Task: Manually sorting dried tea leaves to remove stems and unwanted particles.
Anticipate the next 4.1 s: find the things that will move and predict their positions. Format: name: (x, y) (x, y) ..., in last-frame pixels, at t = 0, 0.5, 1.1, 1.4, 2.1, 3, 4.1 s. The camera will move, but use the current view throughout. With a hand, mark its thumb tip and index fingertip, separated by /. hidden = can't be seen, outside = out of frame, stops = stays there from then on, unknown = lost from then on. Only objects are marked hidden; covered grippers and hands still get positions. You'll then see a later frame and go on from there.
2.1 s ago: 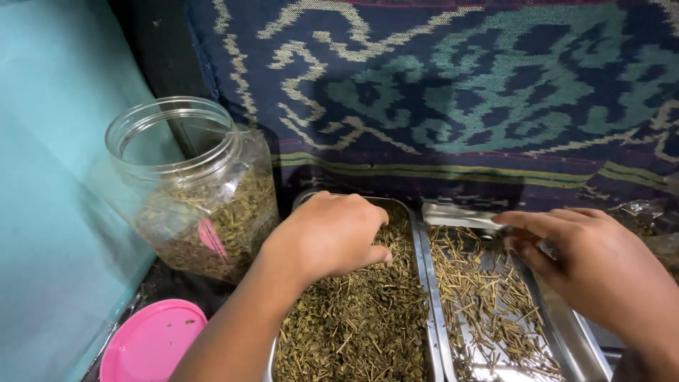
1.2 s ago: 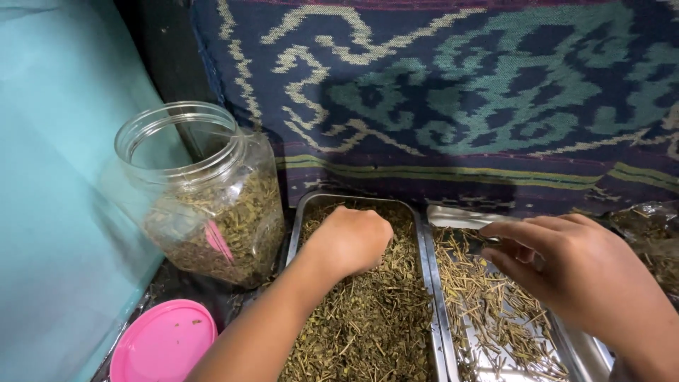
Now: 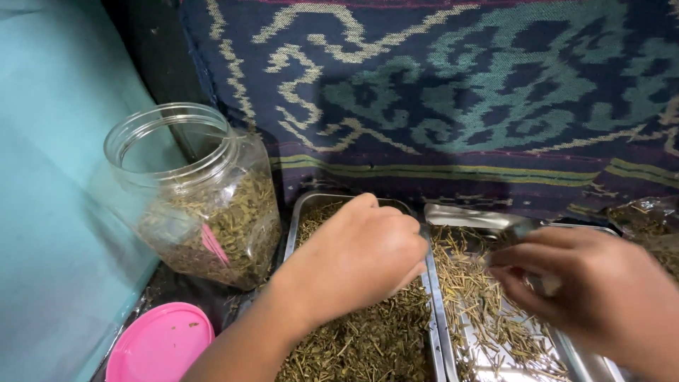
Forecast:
left hand: (420, 253)/(395, 273) (397, 282)/(367, 281) (399, 283)/(371, 276) (397, 279)/(369, 270) (397, 274)/(374, 266) (400, 267)/(371, 268) (394, 264)/(370, 261)
right hand: (496, 279)/(490, 269) (495, 288)/(491, 256) (434, 326)/(424, 299) (415, 337)/(402, 301) (374, 348)/(375, 320) (403, 316)/(405, 314) (412, 306)/(407, 287)

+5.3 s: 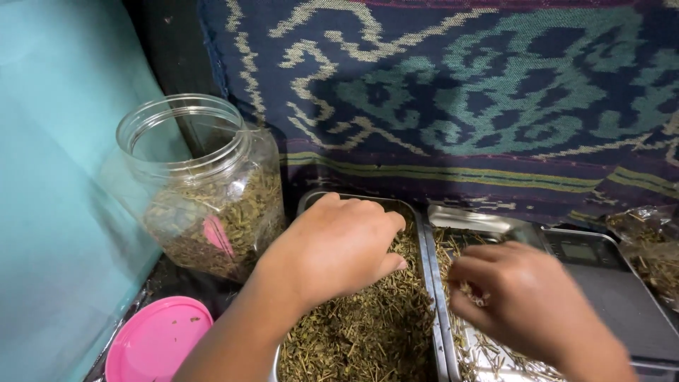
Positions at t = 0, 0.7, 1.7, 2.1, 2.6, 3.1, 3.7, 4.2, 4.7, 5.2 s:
small pinch of dried tea leaves: hidden hidden hidden hidden hidden (371, 233) (194, 95) hidden hidden hidden
left hand: (402, 264)/(381, 252) (363, 243)/(347, 225) (328, 246)/(334, 263) (339, 260)/(332, 261) (341, 254)/(337, 266) (367, 233)/(356, 242) (186, 103)/(185, 111) (371, 272)/(356, 283) (341, 285)/(346, 294) (348, 282)/(345, 294)
right hand: (452, 287)/(452, 294) (483, 288)/(491, 247) (459, 307)/(453, 262) (456, 308)/(451, 264) (456, 311)/(450, 264) (454, 310)/(445, 265) (451, 311)/(443, 266) (440, 316)/(433, 270) (446, 316)/(438, 268) (446, 316)/(440, 268)

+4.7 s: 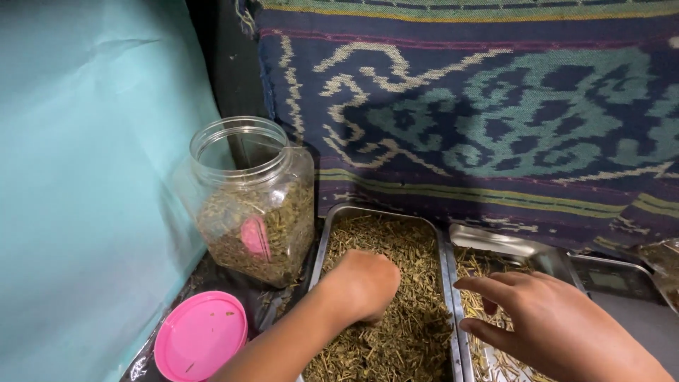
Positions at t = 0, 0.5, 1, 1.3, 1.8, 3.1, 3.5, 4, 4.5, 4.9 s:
left hand: (364, 292)/(367, 301) (370, 288)/(367, 299) (315, 132)/(307, 136) (261, 120)/(257, 126) (250, 140)/(255, 144) (361, 275)/(367, 299) (389, 296)/(382, 302) (403, 278)/(395, 278) (411, 251)/(412, 249) (432, 276)/(418, 294)
right hand: (463, 329)/(458, 282) (464, 328)/(459, 283) (461, 326)/(456, 284) (461, 327)/(456, 283) (461, 327)/(458, 283) (462, 328)/(454, 285) (455, 331)/(449, 287) (456, 327)/(449, 286) (453, 316)/(454, 282) (448, 314)/(455, 299)

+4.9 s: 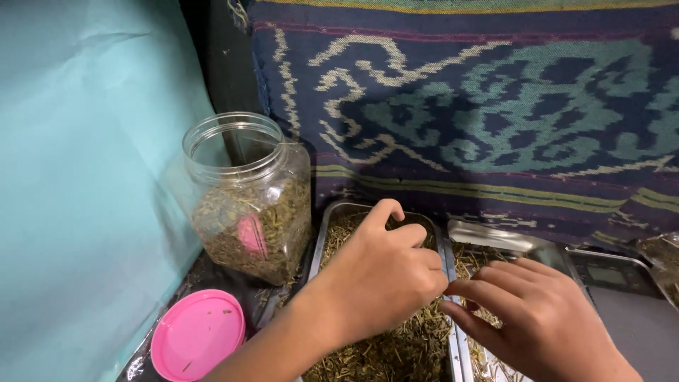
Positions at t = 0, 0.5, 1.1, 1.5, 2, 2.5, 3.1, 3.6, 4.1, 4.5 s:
left hand: (429, 273)/(415, 291) (398, 247)/(381, 273) (253, 125)/(252, 126) (252, 132)/(257, 131) (375, 318)/(370, 295) (384, 345)/(366, 318) (368, 308)/(369, 312) (406, 320)/(394, 304) (409, 312)/(394, 299) (407, 295)/(382, 298)
right hand: (445, 311)/(452, 295) (488, 297)/(491, 288) (485, 310)/(478, 262) (482, 314)/(475, 267) (473, 317)/(464, 270) stops

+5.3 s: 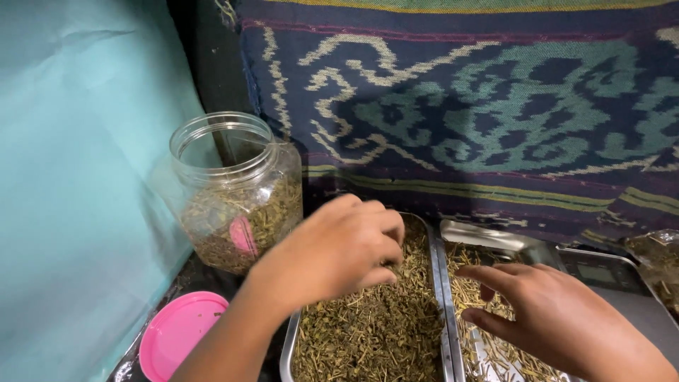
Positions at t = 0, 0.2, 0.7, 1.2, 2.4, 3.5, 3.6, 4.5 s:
pinch of dried tea leaves: (390, 266) (337, 221) (210, 114) (232, 137) hidden hidden hidden hidden
left hand: (393, 284)/(392, 269) (349, 232)/(349, 223) (219, 119)/(206, 112) (221, 126)/(225, 133) (391, 308)/(373, 284) (393, 315)/(377, 288) (393, 316)/(378, 284) (384, 326)/(377, 312)
right hand: (464, 317)/(455, 271) (462, 318)/(453, 271) (462, 318)/(452, 272) (462, 318)/(452, 272) (413, 349)/(401, 305) (399, 356)/(391, 322) (400, 354)/(397, 329) (414, 329)/(410, 311)

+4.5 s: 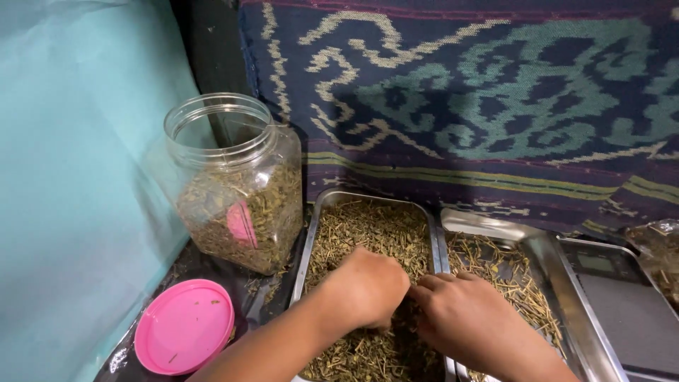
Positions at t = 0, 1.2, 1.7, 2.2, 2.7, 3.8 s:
clump of dried tea leaves and stems: hidden (398, 295) (397, 294) (404, 286) (405, 281) (409, 304)
left hand: (384, 315)/(378, 301) (371, 276)/(369, 289) (384, 285)/(370, 294) (394, 292)/(378, 285) (395, 290)/(375, 279) (392, 308)/(379, 301)
right hand: (415, 318)/(411, 300) (408, 335)/(420, 309) (397, 308)/(413, 288) (406, 293)/(415, 290) (414, 297)/(421, 283) (419, 302)/(412, 296)

